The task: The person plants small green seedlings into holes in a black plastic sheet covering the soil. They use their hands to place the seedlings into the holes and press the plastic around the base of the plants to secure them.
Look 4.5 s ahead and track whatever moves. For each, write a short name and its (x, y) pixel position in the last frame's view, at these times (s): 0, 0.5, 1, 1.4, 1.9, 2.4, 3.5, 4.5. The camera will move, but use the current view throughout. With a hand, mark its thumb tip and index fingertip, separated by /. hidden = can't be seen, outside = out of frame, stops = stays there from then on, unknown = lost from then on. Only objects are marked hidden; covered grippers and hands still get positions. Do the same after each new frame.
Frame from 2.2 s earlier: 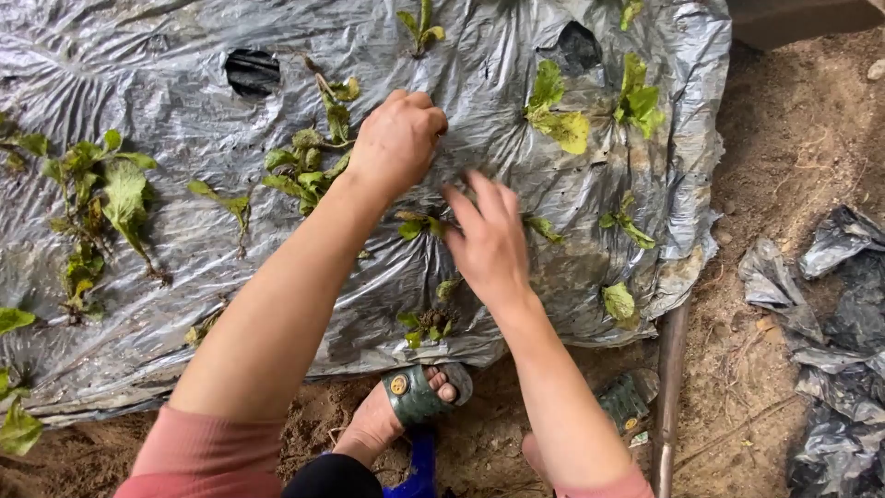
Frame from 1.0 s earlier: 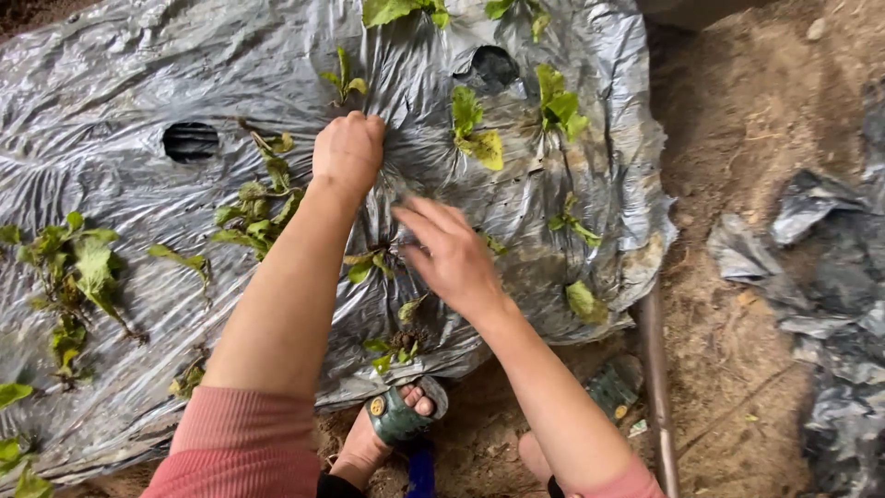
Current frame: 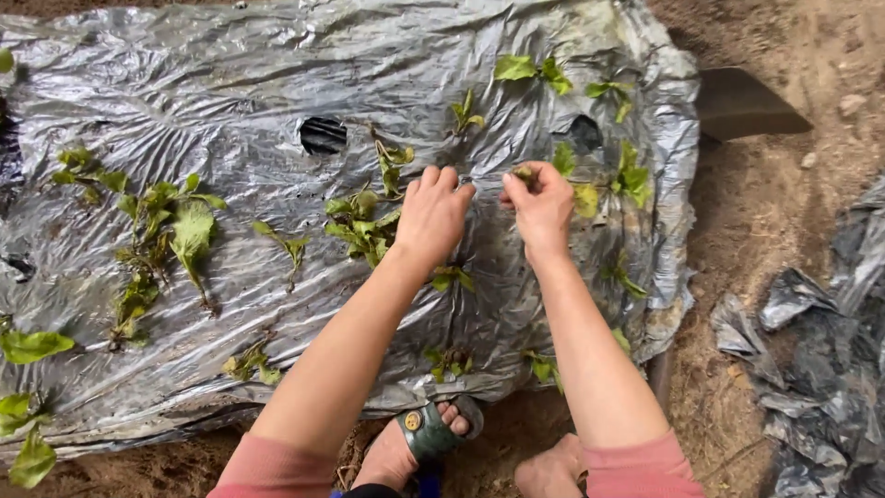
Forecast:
tiny yellow-green seedling: (523, 176) (489, 173) (467, 182) (473, 180) stops
thin pale green seedling: hidden hidden hidden (376, 299) (376, 299) (379, 307) (515, 287) (518, 278)
long-stemmed seedling with two green leaves: (290, 246) (290, 246) (290, 246) (290, 246) (290, 246) (290, 246) (290, 246) (428, 328)
left hand: (463, 201)/(467, 197) (450, 196)/(455, 192) (447, 200)/(465, 185) (343, 255)/(348, 233) (332, 301)/(336, 283) (360, 303)/(358, 301) (294, 193)/(278, 154) (359, 359)/(358, 345)
right hand: (508, 177)/(516, 170) (477, 176)/(479, 166) (466, 187)/(467, 186) (473, 188)/(474, 178) (502, 232)/(518, 197) (418, 341)/(428, 300) (517, 298)/(527, 277) (406, 329)/(403, 326)

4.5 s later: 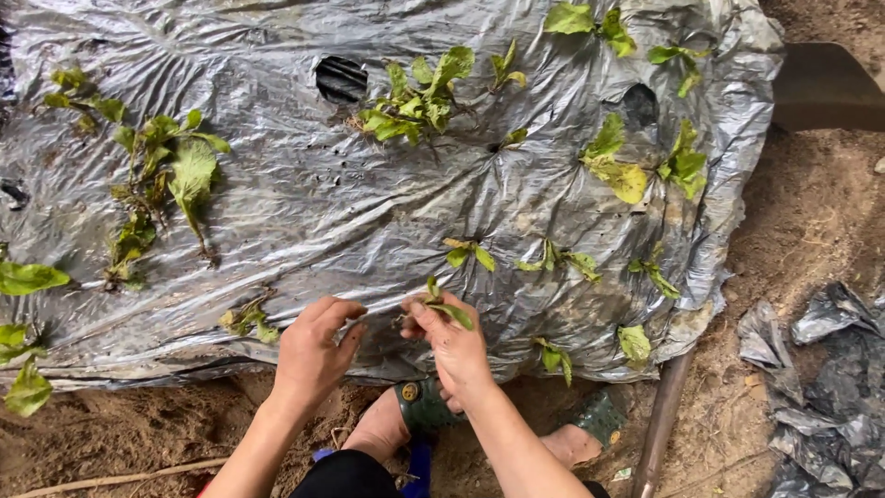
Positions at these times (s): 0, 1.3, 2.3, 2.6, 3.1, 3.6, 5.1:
long-stemmed seedling with two green leaves: (437, 304) (399, 315) (407, 334) (396, 328) (388, 333) (386, 332) (395, 339)
left hand: (361, 326)/(361, 313) (245, 398)/(244, 393) (346, 334)/(329, 325) (343, 342)/(331, 327) (345, 335)/(331, 322) (350, 322)/(333, 307) (342, 334)/(335, 317)
right hand: (412, 302)/(410, 299) (382, 324)/(374, 309) (389, 343)/(380, 315) (375, 335)/(371, 332) (366, 334)/(367, 325) (368, 323)/(373, 316) (381, 323)/(388, 318)

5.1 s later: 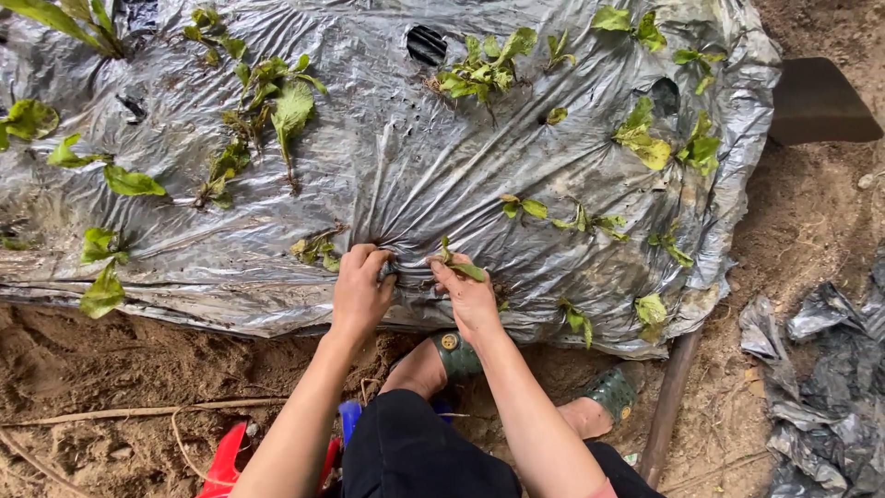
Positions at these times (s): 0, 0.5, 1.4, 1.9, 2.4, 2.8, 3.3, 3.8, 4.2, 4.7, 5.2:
long-stemmed seedling with two green leaves: (454, 263) (406, 289) (393, 296) (412, 285) (397, 293) (388, 292) (389, 292) (390, 266) stops
left hand: (390, 278)/(387, 259) (391, 293)/(380, 273) (391, 295)/(378, 271) (390, 289)/(392, 279) (383, 298)/(390, 283) (382, 297)/(384, 280) (381, 284)/(384, 277) (234, 332)/(222, 322) (277, 372)/(232, 362) (242, 356)/(232, 348) (267, 374)/(269, 360)
right hand: (433, 262)/(436, 261) (409, 278)/(407, 271) (405, 291)/(398, 278) (416, 283)/(412, 274) (410, 284)/(403, 275) (397, 278)/(397, 275) (398, 270)/(398, 274) (414, 269)/(402, 263) stops

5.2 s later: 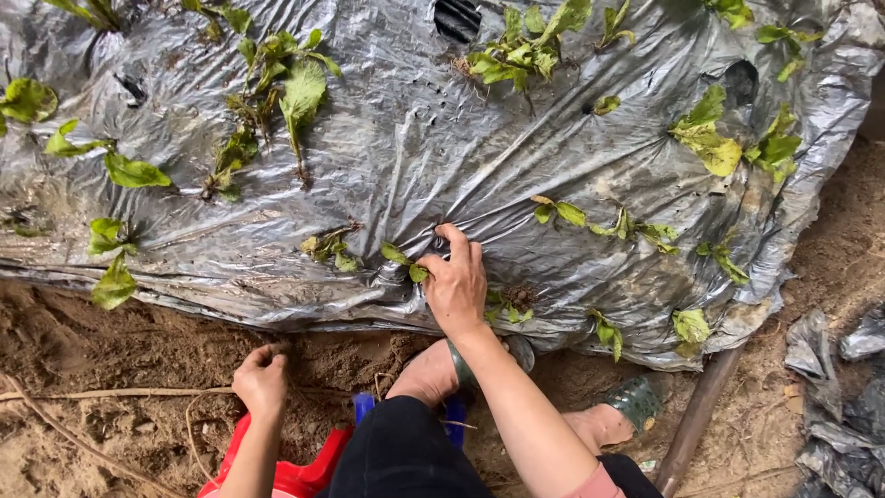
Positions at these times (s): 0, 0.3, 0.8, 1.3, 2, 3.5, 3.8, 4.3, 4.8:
wilted seedling with brownish leaves: (328, 248) (328, 248) (328, 248) (328, 248) (334, 242) (316, 351) (297, 366) (289, 315) (505, 237)
left hand: (280, 361)/(282, 347) (364, 331)/(361, 319) (347, 314)/(340, 303) (315, 288)/(308, 260) (334, 238)/(325, 224) (312, 336)/(297, 342) (292, 352)/(280, 348) (262, 298)/(246, 263) (435, 213)/(438, 200)
right hand: (435, 269)/(423, 262) (433, 270)/(423, 263) (430, 275)/(416, 261) (478, 287)/(478, 264) (445, 323)/(441, 314) (319, 325)/(316, 330) (303, 339)/(303, 347) (318, 362)/(302, 326) (484, 231)/(483, 221)

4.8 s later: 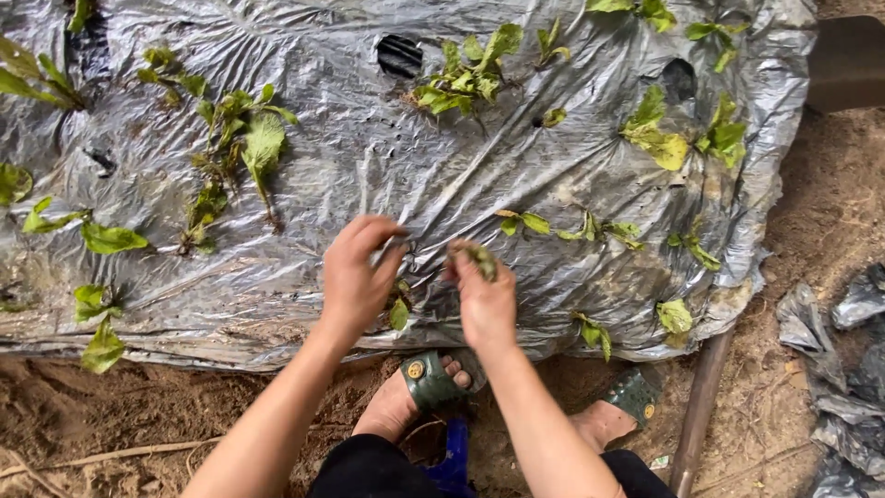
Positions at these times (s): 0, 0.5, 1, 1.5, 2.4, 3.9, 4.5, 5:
wilted seedling with brownish leaves: (477, 259) (483, 236) (481, 204) (476, 205) (474, 207) (442, 211) (416, 219) (410, 219)
left hand: (406, 244)/(407, 231) (416, 218)/(418, 209) (413, 221)/(414, 211) (424, 202)/(422, 196) (421, 207)/(416, 194) (415, 241)/(417, 175) (411, 237)/(411, 169) (406, 245)/(403, 173)
right hand: (457, 255)/(455, 245) (465, 237)/(462, 219) (464, 200)/(453, 185) (459, 198)/(454, 184) (448, 205)/(449, 183) (435, 219)/(436, 205) (434, 223)/(427, 227) (431, 235)/(417, 202)

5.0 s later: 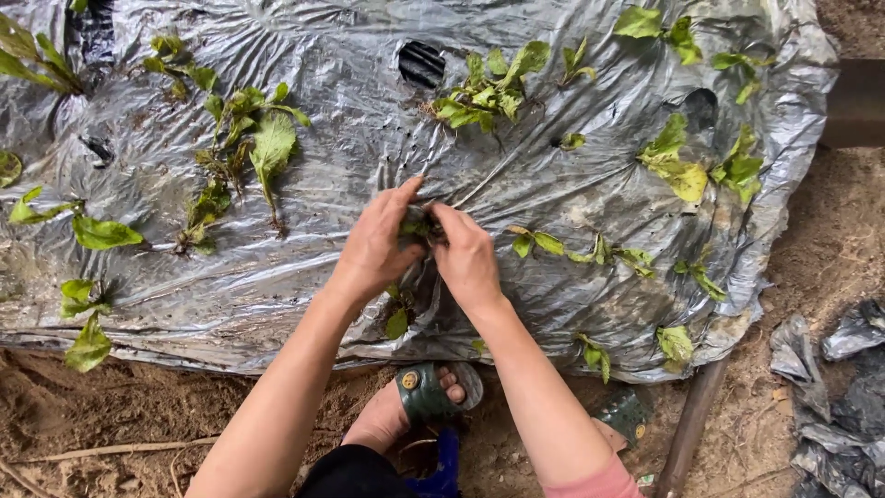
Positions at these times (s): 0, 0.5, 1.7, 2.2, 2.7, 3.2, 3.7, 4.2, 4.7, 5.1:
thin pale green seedling: (595, 250) (595, 250) (595, 250) (595, 250) (595, 250) (595, 250) (588, 244) (439, 296) (345, 305) (305, 302)
left hand: (414, 253)/(418, 179) (354, 248)/(349, 212) (297, 301)/(284, 294) (297, 295)/(282, 290) (298, 289)/(280, 285) (296, 289)/(279, 282) (297, 291)/(282, 284) (293, 308)/(294, 300) (301, 319)/(300, 291) (299, 320)/(292, 309)
right hand: (440, 244)/(429, 209) (551, 253)/(559, 235) (350, 339)/(327, 314) (350, 337)/(329, 312) (352, 336)/(327, 311) (398, 326)/(386, 308) (586, 237)/(598, 233) (440, 301)/(448, 296) (341, 306)/(338, 297) (309, 302)/(309, 296)

